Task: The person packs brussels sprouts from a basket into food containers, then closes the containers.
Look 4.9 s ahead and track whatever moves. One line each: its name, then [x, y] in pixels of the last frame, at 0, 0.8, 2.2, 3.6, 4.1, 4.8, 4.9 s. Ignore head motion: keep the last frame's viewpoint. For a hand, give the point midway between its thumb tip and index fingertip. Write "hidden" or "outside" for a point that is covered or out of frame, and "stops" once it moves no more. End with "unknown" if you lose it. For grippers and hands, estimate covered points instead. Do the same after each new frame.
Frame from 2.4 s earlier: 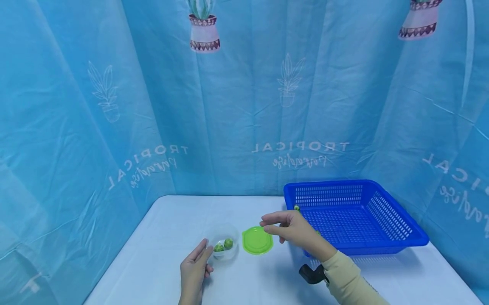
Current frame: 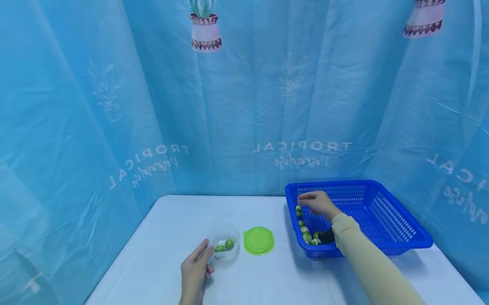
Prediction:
small pale green brussels sprout: [299, 214] [300, 212] [300, 210] [293, 200] [288, 198] [278, 202] [277, 203]
right hand: [292, 199] [294, 209] [293, 207] [287, 197] [283, 195] [273, 199] [272, 200]

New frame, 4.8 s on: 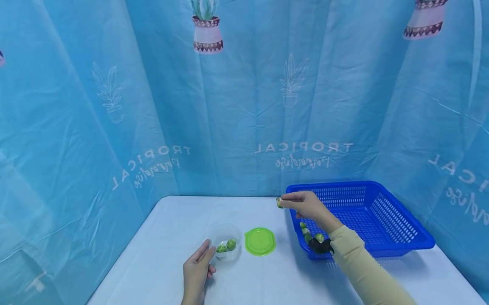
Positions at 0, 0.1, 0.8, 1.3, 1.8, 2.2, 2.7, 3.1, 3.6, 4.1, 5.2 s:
small pale green brussels sprout: [280, 202] [278, 203] [268, 209] [258, 219] [247, 228] [242, 238] [235, 245] [230, 245] [228, 245] stops
right hand: [275, 200] [273, 201] [264, 207] [253, 217] [243, 226] [237, 236] [228, 242] [224, 242] [223, 241] [223, 243] [230, 243]

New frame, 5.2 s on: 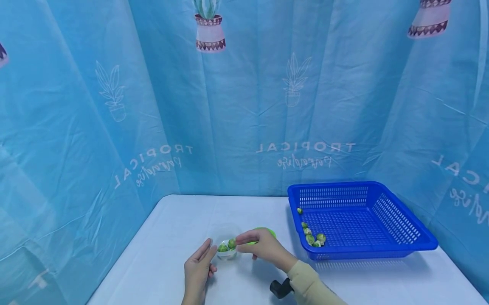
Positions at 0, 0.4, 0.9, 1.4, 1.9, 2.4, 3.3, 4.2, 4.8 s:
right hand: [231, 243] [235, 241] [241, 238] [250, 236] [262, 231] [279, 219] [293, 203] [292, 194] [292, 197]

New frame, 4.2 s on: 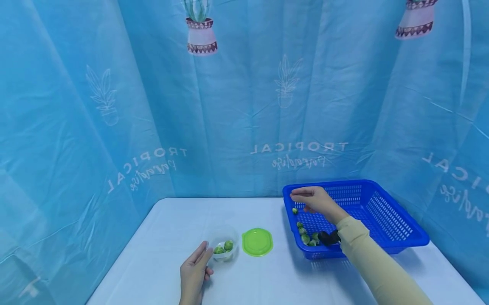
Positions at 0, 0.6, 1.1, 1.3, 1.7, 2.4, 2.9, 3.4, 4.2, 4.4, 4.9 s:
right hand: [286, 195] [287, 197] [288, 199] [288, 199] [289, 203] [292, 211] [291, 210] stops

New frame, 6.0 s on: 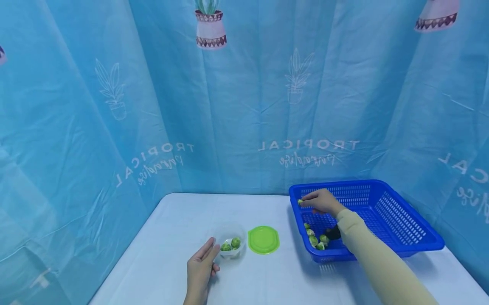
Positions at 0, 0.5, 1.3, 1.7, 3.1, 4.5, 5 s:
small light green brussels sprout: [300, 202] [303, 197] [301, 192] [289, 193] [239, 224] [237, 240] [239, 244]
right hand: [295, 202] [297, 197] [296, 191] [284, 193] [236, 223] [233, 240] [235, 240]

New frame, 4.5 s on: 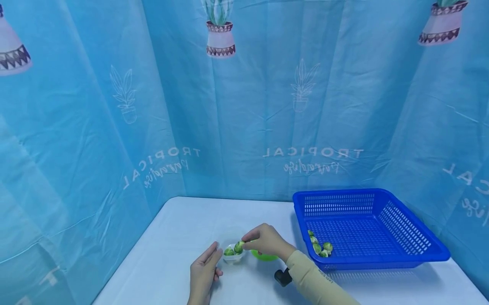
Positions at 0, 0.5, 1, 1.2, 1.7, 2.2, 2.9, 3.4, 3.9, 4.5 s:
right hand: [237, 244] [238, 244] [243, 239] [246, 236] [261, 223] [279, 210] [296, 201] [302, 205] [303, 214] [303, 222]

